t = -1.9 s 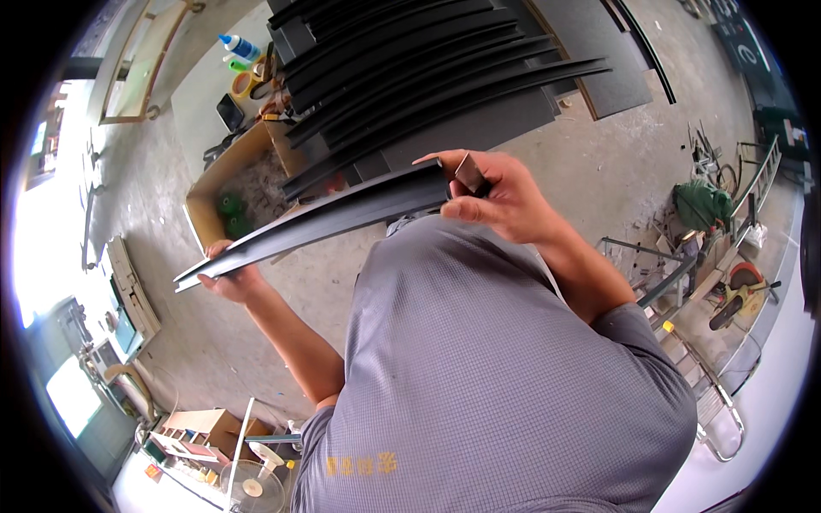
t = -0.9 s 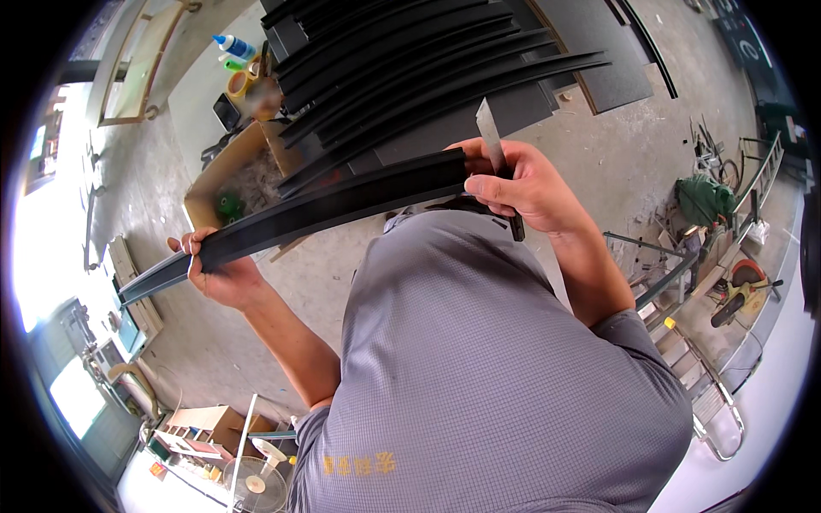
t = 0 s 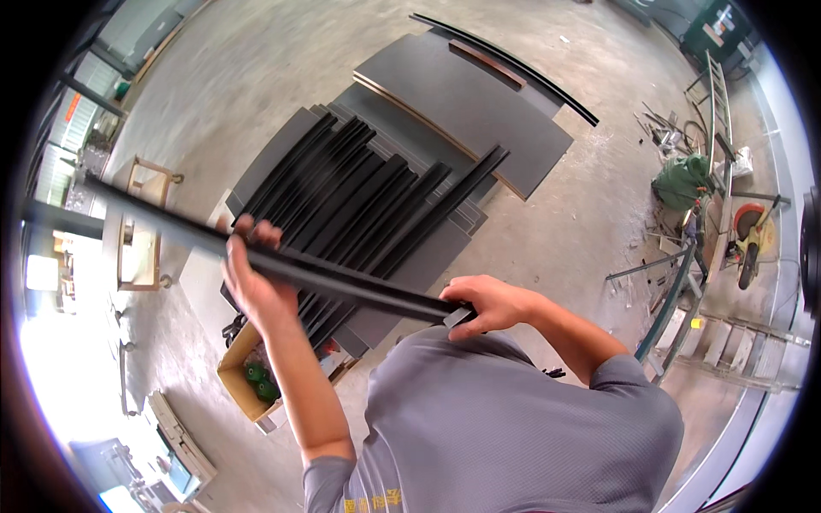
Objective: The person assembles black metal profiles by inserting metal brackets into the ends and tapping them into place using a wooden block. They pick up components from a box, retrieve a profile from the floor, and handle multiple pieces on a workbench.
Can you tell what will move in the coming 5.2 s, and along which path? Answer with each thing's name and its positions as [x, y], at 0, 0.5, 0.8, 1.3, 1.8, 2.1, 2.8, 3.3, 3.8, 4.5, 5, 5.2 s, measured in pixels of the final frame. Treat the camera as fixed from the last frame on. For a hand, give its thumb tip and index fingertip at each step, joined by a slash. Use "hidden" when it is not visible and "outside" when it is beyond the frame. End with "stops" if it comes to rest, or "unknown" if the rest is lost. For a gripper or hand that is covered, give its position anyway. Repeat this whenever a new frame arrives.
long black metal profile: [289, 265] [403, 281] [411, 286] [355, 313] stops
knife with black handle: [462, 315] [540, 212] [516, 195] [409, 246] [210, 359] [224, 348] [220, 340] stops
small clear bag of brackets: hidden hidden hidden hidden hidden hidden hidden hidden hidden [273, 349] [303, 355] [328, 333]
left hand: [226, 244]/[234, 225] [305, 339]/[313, 330] [345, 352]/[358, 360] [410, 290]/[397, 274] [221, 376]/[219, 372] [223, 351]/[222, 352] [291, 356]/[284, 339] [289, 348]/[288, 344] [285, 344]/[286, 337] [240, 361]/[244, 356] [261, 353]/[265, 350] [293, 313]/[296, 317]
right hand: [454, 332]/[444, 301] [529, 213]/[518, 200] [511, 193]/[499, 183] [387, 222]/[361, 238] [416, 268]/[412, 248] [402, 342]/[407, 316] [387, 363]/[389, 362] [384, 381]/[385, 374] [357, 366]/[350, 351] [302, 369]/[289, 349] [271, 364]/[278, 359] [310, 334]/[323, 331]

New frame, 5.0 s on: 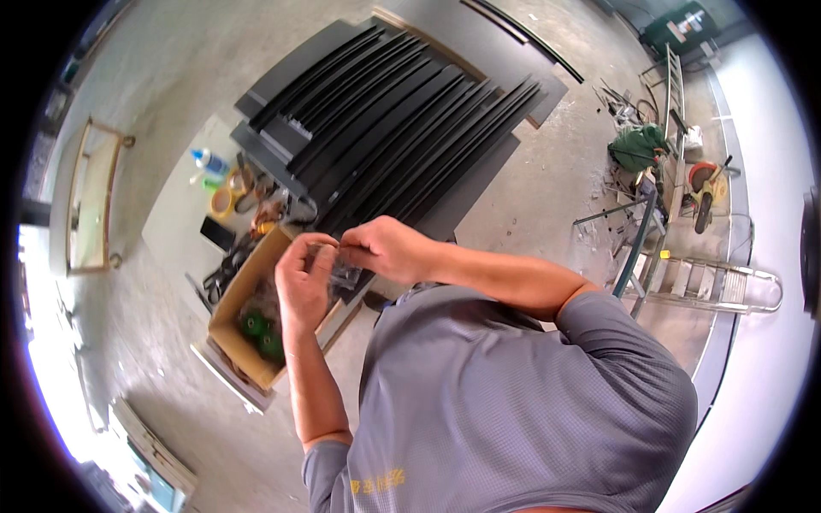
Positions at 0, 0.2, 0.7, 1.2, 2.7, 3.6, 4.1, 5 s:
small clear bag of brackets: [344, 272] [382, 236] [448, 109] [474, 99] [432, 62] stops
brown wooden block: [496, 23] [496, 23] [496, 23] [496, 23] [496, 23] [523, 30] [531, 48] [581, 69]
small black metal end bracket: hidden hidden hidden hidden [452, 127] [470, 144] [488, 125] [556, 107]
left hand: [327, 247]/[329, 244] [384, 185]/[382, 193] [446, 59]/[449, 63] [489, 47]/[498, 62] [455, 121]/[442, 114] [464, 141]/[457, 140] [479, 118]/[494, 126] [547, 111]/[540, 109]
right hand: [344, 259]/[347, 256] [399, 213]/[409, 213] [495, 86]/[501, 93] [504, 64]/[501, 68] [478, 44]/[481, 44] [523, 36]/[527, 33] [533, 103]/[522, 89] [572, 103]/[568, 104]

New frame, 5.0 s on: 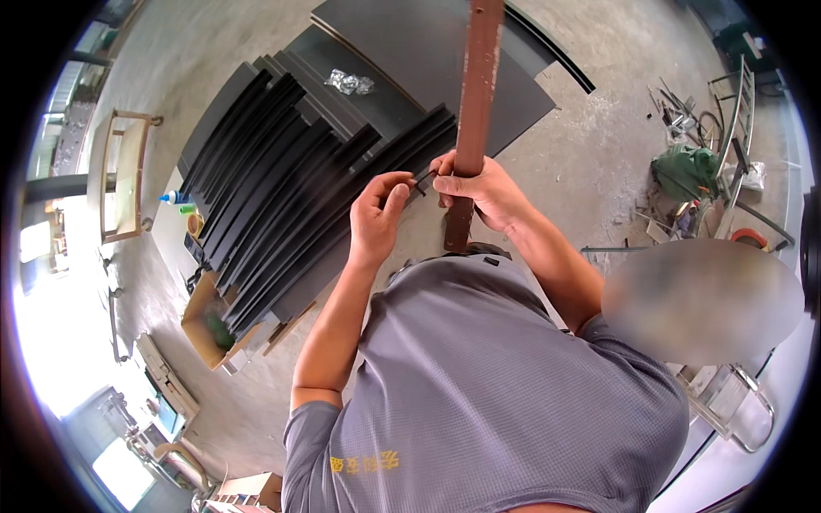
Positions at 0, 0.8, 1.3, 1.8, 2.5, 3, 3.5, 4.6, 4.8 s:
long black metal profile: [336, 233] [336, 233] [336, 233] [336, 233] [308, 291] [283, 503] [346, 366] [315, 362] [319, 360]
brown wooden block: [476, 109] [557, 40] [547, 62] [540, 56] [524, 38] [324, 134] [207, 465] [220, 495] [219, 490]
small black metal end bracket: [421, 182] [472, 148] [480, 165] [475, 156] [484, 125] [382, 212] [304, 417] [285, 400] [288, 398]
left hand: [408, 187]/[408, 179] [452, 128]/[461, 144] [472, 176]/[470, 177] [460, 166]/[459, 168] [379, 246]/[345, 242] outside [355, 386]/[331, 387] [308, 413]/[278, 380] [307, 411]/[281, 376]
right hand: [436, 182]/[442, 177] [482, 154]/[481, 148] [490, 166]/[486, 157] [484, 166]/[481, 141] [489, 136]/[480, 118] [402, 219]/[373, 200] [326, 417]/[281, 407] [290, 420]/[268, 388] [296, 418]/[271, 386]

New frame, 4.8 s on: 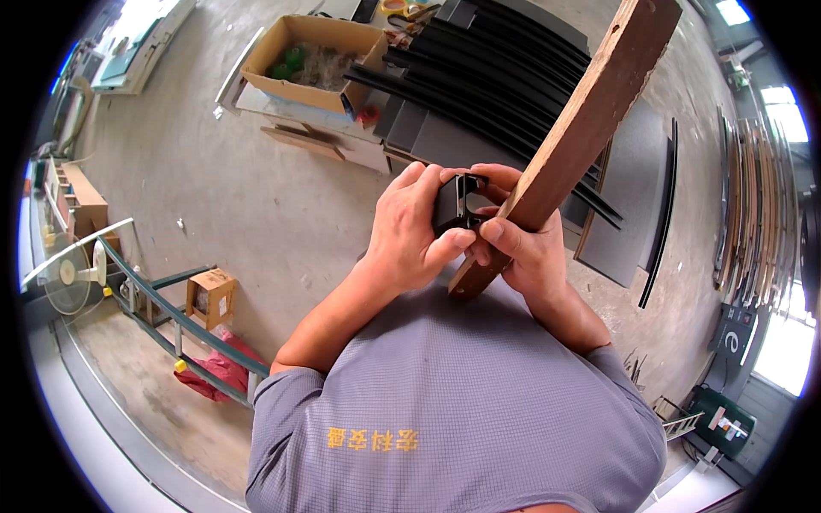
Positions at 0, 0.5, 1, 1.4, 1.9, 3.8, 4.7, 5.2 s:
long black metal profile: [449, 208] [457, 205] [447, 193] [445, 197] [438, 206] [423, 241] [412, 241] [433, 194]
brown wooden block: [575, 139] [568, 135] [546, 122] [552, 123] [522, 115] [460, 145] [456, 172] [601, 151]
small black metal end bracket: [470, 199] [481, 197] [470, 182] [469, 186] [464, 190] [473, 228] [470, 229] [449, 176]
left hand: [480, 233]/[460, 175] [499, 226]/[465, 179] [488, 199]/[458, 179] [491, 208]/[450, 186] [478, 211]/[434, 200] [481, 235]/[448, 234] [479, 239]/[438, 233] [448, 194]/[422, 184]
right hand: [480, 225]/[471, 170] [492, 222]/[481, 169] [486, 210]/[472, 161] [480, 220]/[471, 165] [531, 204]/[523, 178] [483, 258]/[483, 224] [539, 229]/[528, 172] [541, 202]/[543, 161]

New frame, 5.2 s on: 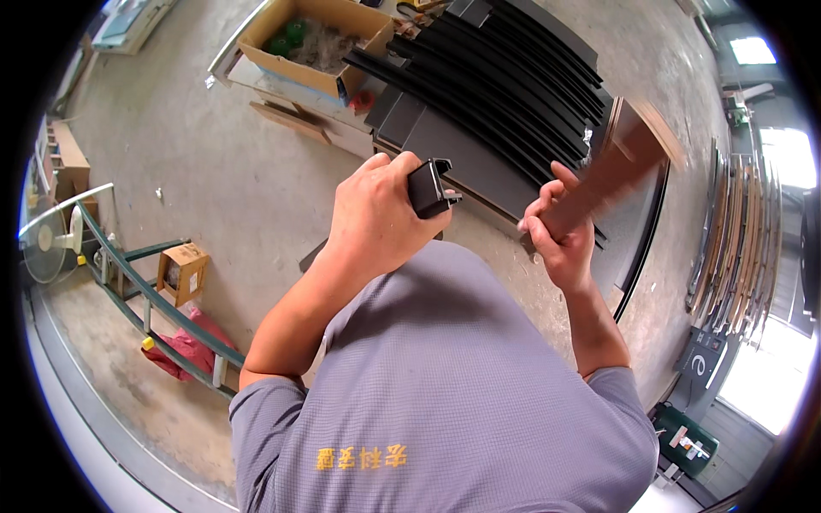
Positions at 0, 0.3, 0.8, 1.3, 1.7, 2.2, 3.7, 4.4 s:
long black metal profile: [421, 195] [428, 195] [432, 200] [431, 227] [424, 217] [151, 294] [410, 208] [435, 204]
brown wooden block: [603, 177] [621, 180] [506, 190] [485, 203] [612, 196] [458, 268] [369, 296] [380, 303]
small black metal end bracket: [444, 182] [451, 183] [451, 191] [459, 222] [443, 210] hidden hidden hidden
small black metal end bracket: hidden hidden hidden hidden hidden hidden [324, 163] [374, 172]
left hand: [439, 201]/[414, 187] [434, 204]/[415, 192] [435, 210]/[414, 200] [438, 237]/[420, 225] [426, 229]/[407, 220] unknown
right hand: [534, 219]/[542, 178] [557, 215]/[553, 202] [547, 235]/[546, 214] [533, 237]/[530, 216] [546, 222]/[543, 208] [492, 234]/[483, 260] [381, 243]/[364, 193] [401, 240]/[379, 197]

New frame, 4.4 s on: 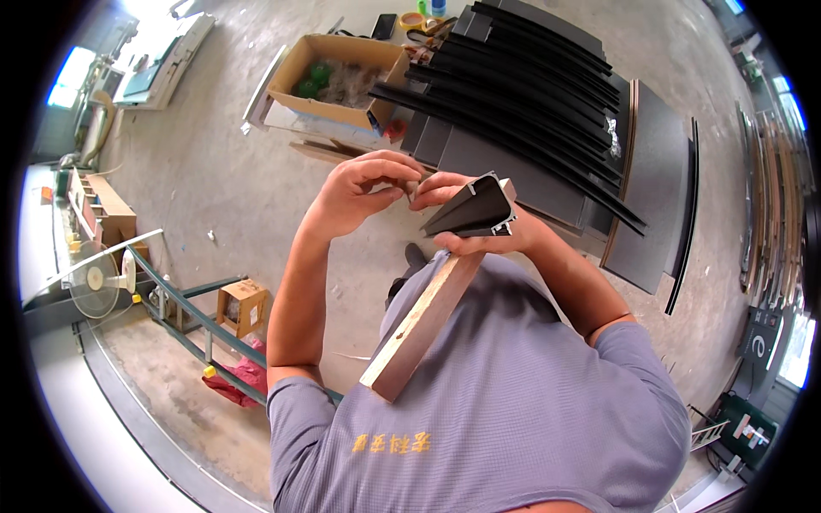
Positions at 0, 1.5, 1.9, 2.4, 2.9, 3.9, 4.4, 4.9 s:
long black metal profile: [468, 212] [479, 195] [484, 194] [480, 191] [437, 208] [443, 206] [454, 185] [472, 197]
brown wooden block: [430, 305] [442, 306] [444, 307] [429, 300] [401, 282] [401, 290] [399, 302] [517, 173]
small black metal end bracket: [410, 191] [420, 186] [421, 182] [387, 183] [432, 198] [448, 191] [462, 175] [506, 197]
left hand: [395, 196]/[414, 177] [416, 212]/[407, 163] [423, 207]/[413, 170] [399, 201]/[380, 162] [416, 226]/[419, 167] [438, 210]/[436, 155] [463, 198]/[439, 142] [491, 215]/[478, 168]
right hand: [442, 247]/[418, 212] [447, 234]/[420, 186] [449, 233]/[420, 183] [440, 226]/[420, 186] [423, 240]/[416, 213] [419, 241]/[427, 226] [423, 240]/[427, 212] [507, 184]/[497, 191]

